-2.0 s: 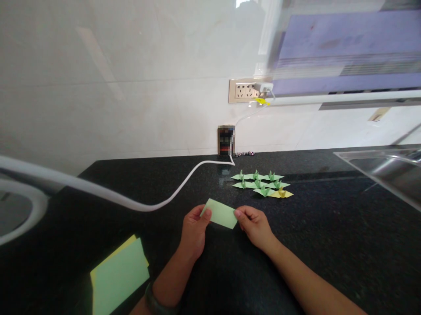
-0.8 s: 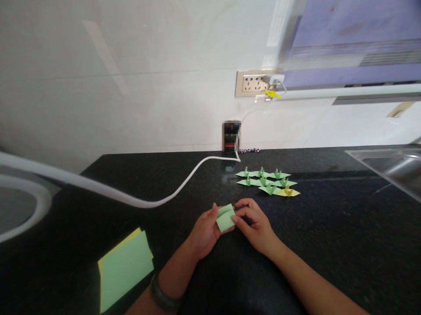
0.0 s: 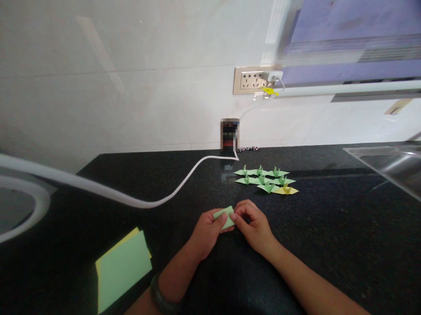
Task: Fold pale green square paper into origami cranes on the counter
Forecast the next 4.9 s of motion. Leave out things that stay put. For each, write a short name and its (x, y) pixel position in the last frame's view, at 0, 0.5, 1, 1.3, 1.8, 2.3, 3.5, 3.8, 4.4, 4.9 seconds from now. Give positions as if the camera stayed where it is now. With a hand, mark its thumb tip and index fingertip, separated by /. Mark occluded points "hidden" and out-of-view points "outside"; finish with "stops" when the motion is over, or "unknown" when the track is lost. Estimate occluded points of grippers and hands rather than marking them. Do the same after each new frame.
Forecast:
pale green origami paper: (226, 218) (228, 220) (229, 222) (231, 223) (230, 222) (228, 219) (235, 223) (236, 228) (228, 222) (228, 231)
left hand: (228, 215)/(235, 212) (230, 216)/(237, 213) (231, 217)/(238, 217) (230, 217)/(234, 219) (228, 218)/(230, 224) (224, 216)/(226, 221) (230, 220)/(227, 230) (230, 220)/(230, 228) (224, 215)/(225, 223) (227, 216)/(227, 226)

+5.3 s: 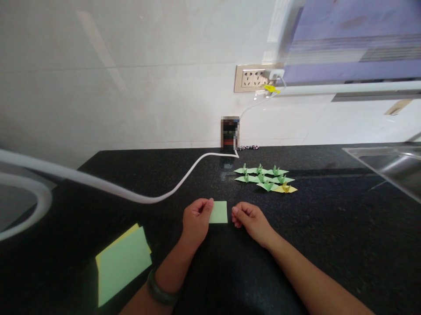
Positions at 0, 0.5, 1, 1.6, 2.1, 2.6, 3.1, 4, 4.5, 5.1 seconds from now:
pale green origami paper: (218, 212) (228, 219) (230, 225) (234, 215) (234, 215) (230, 214) (231, 210) (231, 209) (232, 209) (234, 214)
left hand: (214, 203)/(216, 209) (223, 209)/(224, 213) (226, 214)/(226, 222) (220, 206)/(228, 211) (227, 212)/(230, 209) (224, 210)/(226, 201) (227, 210)/(227, 211) (227, 212)/(228, 221) (228, 213)/(229, 221) (226, 212)/(229, 210)
right hand: (233, 210)/(234, 219) (229, 216)/(229, 222) (233, 213)/(233, 221) (236, 207)/(234, 217) (236, 206)/(233, 215) (233, 212)/(232, 214) (234, 209)/(233, 211) (235, 208)/(234, 210) (235, 208)/(233, 211) (234, 212)/(228, 212)

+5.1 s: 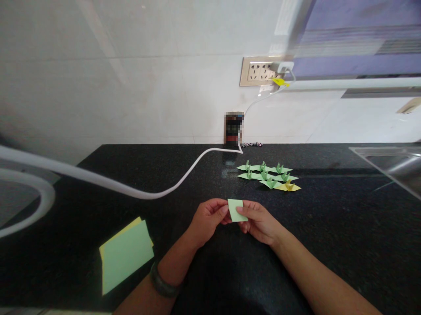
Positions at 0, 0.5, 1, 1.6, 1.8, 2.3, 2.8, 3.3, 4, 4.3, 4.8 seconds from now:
pale green origami paper: (237, 210) (237, 211) (236, 211) (236, 212) (233, 216) (229, 220) (233, 217) (231, 209) (221, 209) stops
left hand: (229, 208)/(232, 206) (229, 207)/(232, 207) (228, 206)/(232, 208) (227, 209)/(230, 199) (226, 210)/(229, 205) (228, 213)/(230, 212) (226, 206)/(226, 210) (224, 204)/(225, 199) (222, 201)/(225, 204) stops
right hand: (238, 208)/(231, 208) (237, 209)/(229, 208) (237, 209)/(229, 207) (236, 210)/(231, 212) (233, 213)/(231, 217) (235, 213)/(232, 214) (238, 207)/(239, 205) (241, 204)/(246, 206) (238, 216)/(226, 209) (236, 217)/(224, 210) (234, 217)/(222, 209)

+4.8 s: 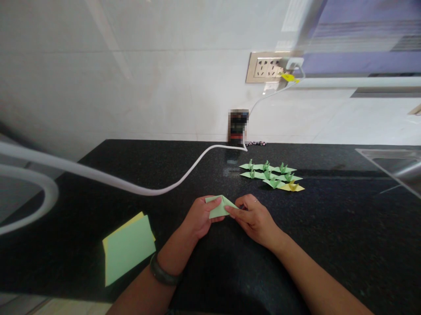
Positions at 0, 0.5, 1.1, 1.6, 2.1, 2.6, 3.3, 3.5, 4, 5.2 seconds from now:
pale green origami paper: (221, 207) (221, 207) (221, 207) (228, 214) (232, 210) (232, 207) (231, 205) (232, 206) (229, 204) (225, 198)
left hand: (223, 198)/(225, 200) (222, 198)/(225, 200) (225, 200)/(223, 200) (231, 207)/(229, 207) (233, 207)/(232, 205) (241, 219)/(242, 218) (239, 216)/(240, 218) (239, 218)/(241, 222) (238, 214)/(240, 217) (231, 205)/(234, 214)
right hand: (236, 216)/(225, 207) (237, 216)/(226, 208) (236, 216)/(225, 209) (237, 211)/(234, 209) (240, 203)/(239, 208) (242, 203)/(242, 207) (237, 208)/(239, 213) (241, 205)/(243, 215) (240, 204)/(241, 212) (237, 206)/(237, 215)

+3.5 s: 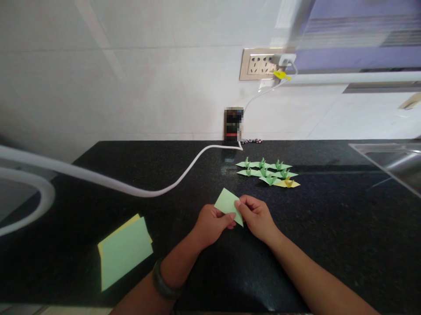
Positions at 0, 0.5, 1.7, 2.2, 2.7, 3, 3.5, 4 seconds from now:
pale green origami paper: (228, 204) (226, 202) (222, 196) (212, 189) (220, 193) (220, 194) (224, 196) (229, 198)
left hand: (236, 215)/(238, 219) (235, 212)/(237, 215) (227, 204)/(231, 212) (218, 196)/(220, 202) (221, 197)/(228, 208) (224, 200)/(229, 210) (228, 202)/(232, 205) (230, 205)/(233, 205)
right hand: (237, 203)/(239, 213) (237, 201)/(237, 209) (234, 204)/(234, 213) (237, 202)/(238, 212) (237, 202)/(238, 209) (237, 202)/(237, 208) (234, 208)/(232, 193) (244, 197)/(240, 194)

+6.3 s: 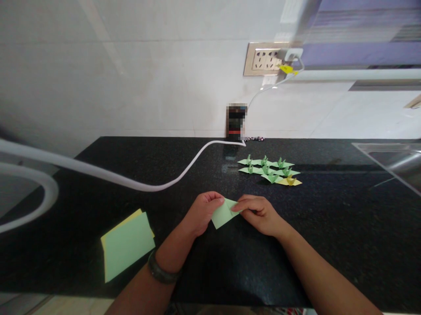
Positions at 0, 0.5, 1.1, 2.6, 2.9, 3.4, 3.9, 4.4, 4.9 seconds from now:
pale green origami paper: (224, 212) (225, 211) (226, 212) (228, 214) (228, 218) (225, 212) (228, 205) (229, 196) (232, 205)
right hand: (242, 212)/(232, 212) (242, 211)/(237, 214) (242, 209)/(240, 212) (239, 203)/(238, 207) (234, 207)/(234, 212) (243, 206)/(243, 212) (236, 204)/(237, 207) (235, 213)/(227, 209) (241, 198)/(237, 198)

